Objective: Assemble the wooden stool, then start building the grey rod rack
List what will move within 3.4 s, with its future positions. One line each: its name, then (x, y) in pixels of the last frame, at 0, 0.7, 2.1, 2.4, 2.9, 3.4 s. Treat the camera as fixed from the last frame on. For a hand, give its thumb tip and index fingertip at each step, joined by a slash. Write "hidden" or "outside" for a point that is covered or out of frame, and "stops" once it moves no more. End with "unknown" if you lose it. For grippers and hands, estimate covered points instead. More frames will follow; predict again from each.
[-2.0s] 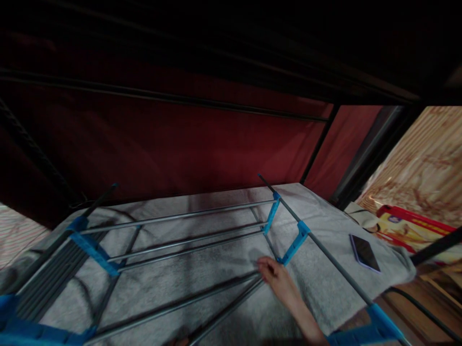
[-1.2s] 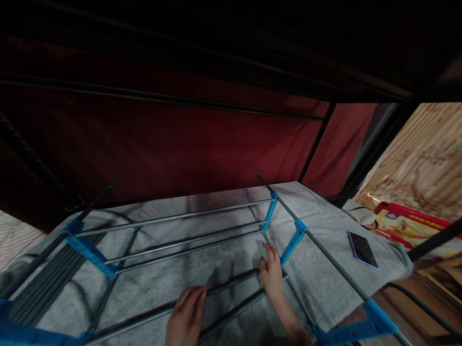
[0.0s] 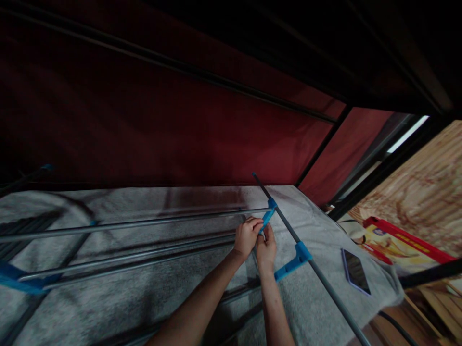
grey metal rod: (235, 329) (235, 329) (235, 329) (235, 329) outside outside
grey rod rack with blue connectors: (173, 281) (172, 281) (163, 286) (158, 295) stops
left hand: (261, 225)/(266, 223) (261, 222)/(265, 226) (210, 209)/(213, 210) (190, 236)/(194, 231) outside outside/(157, 334)
right hand: (261, 236)/(266, 223) (261, 235)/(266, 222) (255, 247)/(259, 234) (234, 287)/(235, 267) (236, 335)/(232, 309) (255, 288)/(260, 266)

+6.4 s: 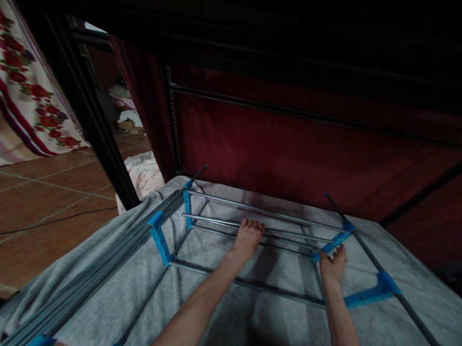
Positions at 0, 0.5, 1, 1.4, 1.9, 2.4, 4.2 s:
grey metal rod: (253, 229) (247, 224) (246, 217) (251, 224) (254, 226) (259, 228) (257, 222)
left hand: (257, 233)/(262, 231) (257, 227)/(265, 227) (244, 231)/(249, 221) (189, 211)/(190, 211) (180, 194)/(193, 200) (179, 192)/(190, 199) unknown
right hand: (321, 251)/(339, 244) (295, 242)/(289, 225) (281, 230)/(277, 224) (281, 235)/(277, 227) (281, 237)/(277, 229) (243, 230)/(235, 220) (191, 205)/(188, 201)

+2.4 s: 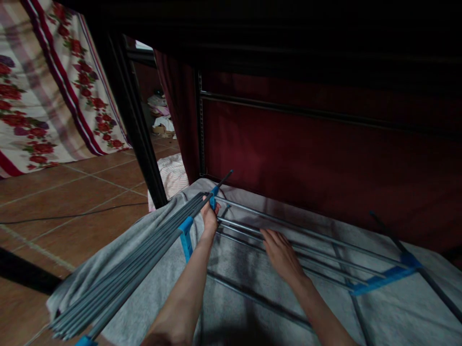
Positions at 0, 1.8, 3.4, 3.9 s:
grey metal rod: (289, 244) (286, 237) (296, 235) (297, 237)
right hand: (269, 244)/(260, 231) (216, 211)/(213, 206) (241, 207)/(239, 206) (241, 208)/(240, 209)

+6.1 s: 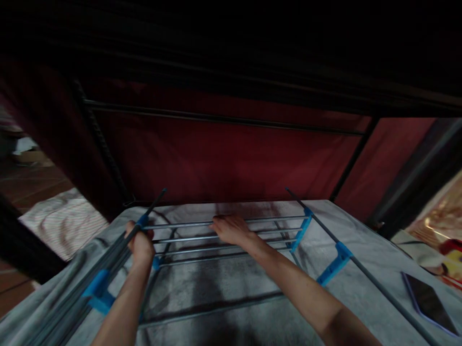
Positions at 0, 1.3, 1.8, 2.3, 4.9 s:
grey metal rod: (225, 235) (239, 235) (229, 235) stops
grey rod rack with blue connectors: (222, 277) (229, 281) (232, 277) stops
left hand: (135, 221)/(143, 228) (140, 236)/(154, 243) unknown
right hand: (214, 226)/(216, 227) (234, 242)/(234, 237) (233, 239)/(236, 238) (260, 253)/(257, 239) (319, 285)/(317, 277)

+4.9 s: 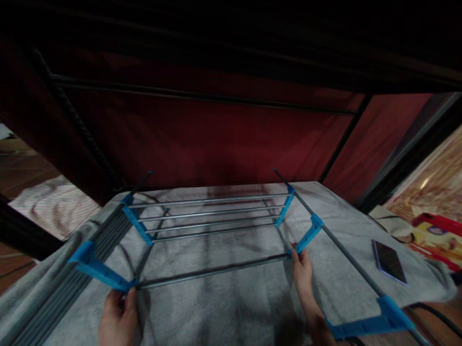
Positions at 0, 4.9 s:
right hand: (294, 251)/(294, 246) (265, 279)/(260, 267)

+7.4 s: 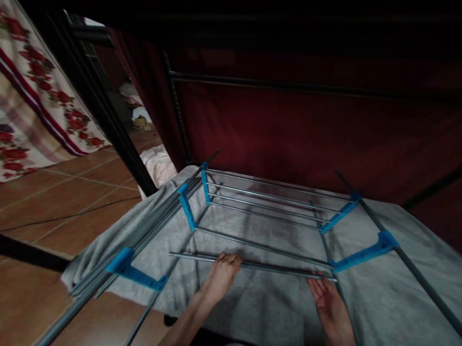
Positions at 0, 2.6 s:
grey metal rod: (247, 264) (245, 249)
right hand: (324, 281)/(321, 278) (323, 267)/(321, 266)

